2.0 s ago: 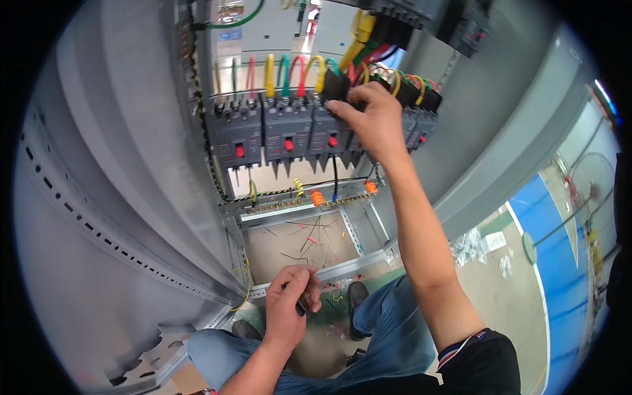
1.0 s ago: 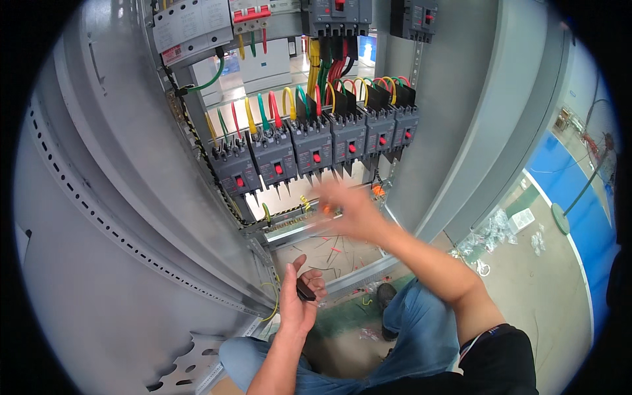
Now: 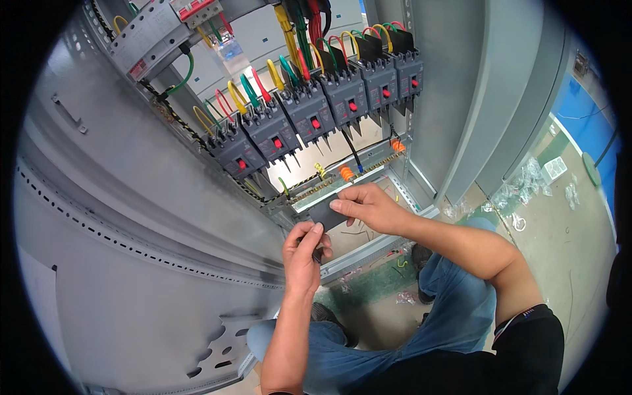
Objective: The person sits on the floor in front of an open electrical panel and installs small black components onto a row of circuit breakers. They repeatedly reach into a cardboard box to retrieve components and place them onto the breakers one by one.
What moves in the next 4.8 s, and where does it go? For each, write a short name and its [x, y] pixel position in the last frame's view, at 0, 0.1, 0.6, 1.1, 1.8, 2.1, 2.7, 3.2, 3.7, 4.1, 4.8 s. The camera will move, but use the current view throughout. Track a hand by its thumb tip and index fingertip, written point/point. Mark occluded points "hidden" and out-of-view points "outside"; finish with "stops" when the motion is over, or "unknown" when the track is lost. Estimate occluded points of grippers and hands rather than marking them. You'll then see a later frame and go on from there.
black insulating plate: [326, 214] [327, 216] [318, 150] [295, 102] [263, 97] [262, 95] stops
black insulating plate: [318, 253] [318, 255] [314, 251] [313, 247] [313, 244] [323, 239] [312, 243] [332, 238] [334, 242] [334, 212] [321, 211]
black insulating plate: [317, 254] [317, 256] [312, 253] [310, 249] [310, 247] [320, 242] [309, 245] [329, 240] [330, 246] [317, 247] [311, 241]
left hand: [316, 226]/[318, 229] [314, 227]/[316, 229] [287, 225]/[314, 222] [297, 224]/[314, 221] [293, 223]/[311, 219] [302, 217]/[322, 214] [288, 223]/[307, 207] [310, 223]/[325, 204] [318, 232]/[328, 206] [321, 231]/[323, 223] [315, 230]/[309, 226]
right hand: [334, 204]/[343, 217] [333, 210]/[337, 218] [313, 164]/[314, 157] [294, 109]/[293, 92] [244, 92]/[251, 60] [225, 79]/[226, 53] [320, 259]/[294, 230] [341, 255]/[317, 223] [341, 259]/[321, 228] [338, 204]/[334, 206] [315, 216]/[310, 196]

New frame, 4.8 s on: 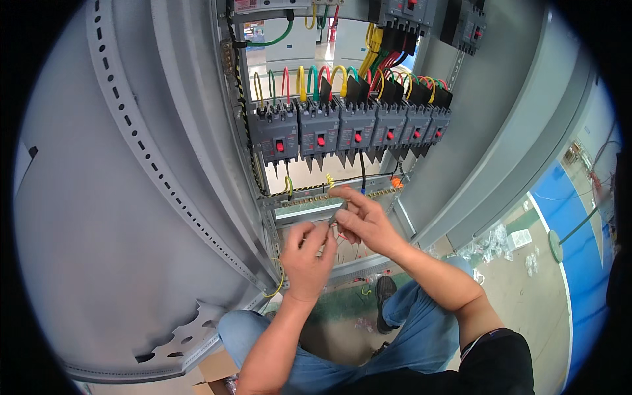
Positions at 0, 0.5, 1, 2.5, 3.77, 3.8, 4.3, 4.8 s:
black insulating plate: [336, 215] [332, 106] [329, 105] [312, 89] stops
black insulating plate: [315, 243] [313, 237] [316, 237] [322, 242] [312, 202] [317, 187] [304, 108] [301, 104]
left hand: [327, 232]/[325, 226] [326, 226]/[317, 217] [328, 226]/[319, 218] [332, 231]/[327, 224] [296, 211]/[310, 210] [296, 210]/[311, 208] [305, 219]/[322, 216] [313, 220]/[328, 218]
right hand: [335, 217]/[331, 199] [327, 113]/[328, 88] [322, 108]/[323, 85] [311, 71]/[320, 48] [322, 201]/[336, 200] [323, 191]/[340, 194] [303, 114]/[321, 122] [280, 103]/[293, 100]

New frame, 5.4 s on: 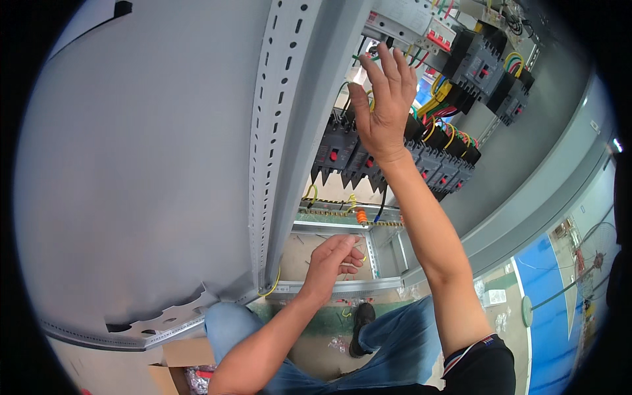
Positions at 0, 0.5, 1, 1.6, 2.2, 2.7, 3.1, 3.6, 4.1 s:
black insulating plate: hidden hidden hidden hidden hidden [198, 360] [331, 235] [310, 113] [310, 114]
left hand: [348, 238]/[358, 241] [365, 273]/[363, 260] [180, 380]/[183, 382] [237, 378]/[226, 374] [230, 381]/[224, 381] [195, 364]/[199, 362] [339, 250]/[332, 243] [322, 119]/[316, 121] [321, 121]/[311, 119]
right hand: [349, 87]/[361, 59] [383, 132]/[385, 107] [413, 279]/[408, 272] [413, 289]/[409, 280] [410, 289]/[405, 280] [404, 290]/[401, 277] [390, 286]/[390, 277] [410, 293]/[407, 282] [420, 296]/[417, 284]

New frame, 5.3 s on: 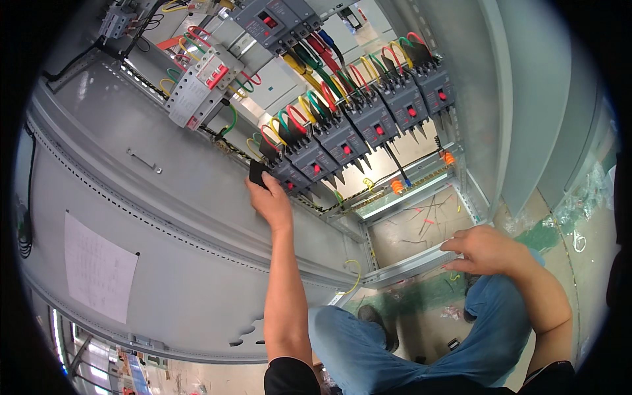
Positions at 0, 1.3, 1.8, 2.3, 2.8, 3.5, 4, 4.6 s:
black insulating plate: [259, 175] [262, 156] [262, 156] [262, 156] [262, 156] hidden hidden hidden
open cardboard box of parts: hidden hidden hidden hidden hidden [321, 376] [310, 390] outside
left hand: [264, 173]/[259, 174] [211, 177]/[203, 152] [218, 173]/[205, 158] [217, 179]/[204, 163] [314, 216]/[310, 203] [360, 374]/[360, 375] [336, 386]/[336, 390] [182, 349]/[190, 339]
right hand: [452, 269]/[449, 253] [457, 264]/[452, 246] [455, 269]/[451, 250] [454, 277]/[448, 259] [453, 321]/[450, 302] [449, 385]/[445, 366] [454, 385]/[455, 367] [478, 357]/[481, 343]

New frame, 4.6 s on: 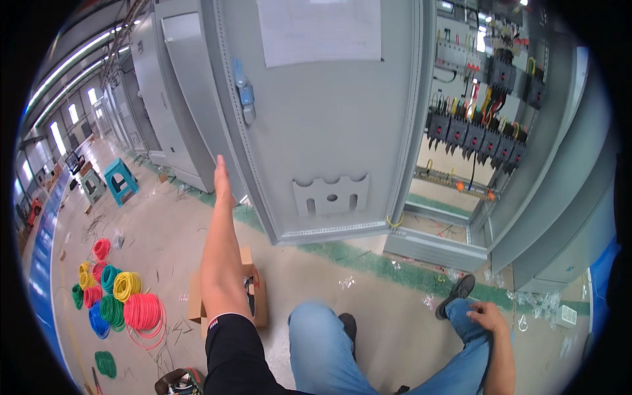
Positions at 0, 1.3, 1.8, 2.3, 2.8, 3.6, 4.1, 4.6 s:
grey cabinet door with lever handle: [324, 64] [529, 102] [513, 105] [504, 102] [484, 94] [488, 96] [489, 94] [492, 91]
left hand: [221, 158]/[224, 163] [454, 364]/[466, 328] [429, 334]/[437, 314] [418, 337]/[426, 320] [416, 323]/[422, 307] [415, 325]/[422, 310] [410, 325]/[416, 310] [412, 325]/[417, 310]
right hand: [470, 316]/[471, 309] [486, 339]/[529, 286] [544, 240]/[562, 231] [544, 205]/[563, 194] [525, 171]/[545, 163] [530, 154]/[554, 148] [527, 184]/[544, 176] [550, 145]/[553, 147]

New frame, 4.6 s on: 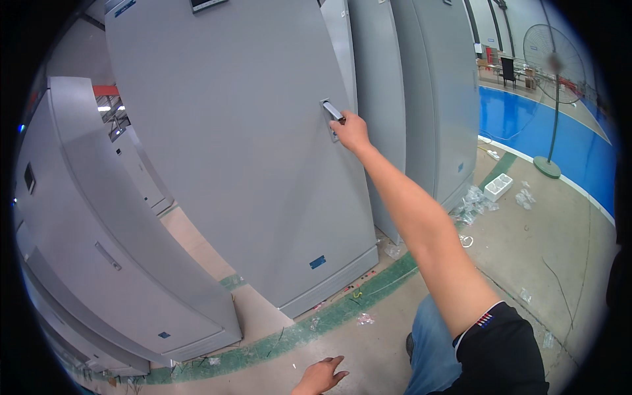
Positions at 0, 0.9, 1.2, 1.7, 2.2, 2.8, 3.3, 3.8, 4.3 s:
left hand: [349, 372]/[343, 357] [349, 375]/[342, 360] [351, 375]/[345, 359] [346, 379]/[340, 364] [337, 378]/[333, 365] [295, 371]/[289, 360] outside outside [119, 289]/[120, 294]
right hand: [333, 122]/[340, 119] [337, 157]/[342, 138] [337, 155]/[338, 141] [356, 287]/[356, 283] [349, 300]/[349, 293] [336, 318]/[336, 307] [314, 354]/[313, 341] [225, 355]/[220, 345] [246, 356]/[243, 344]

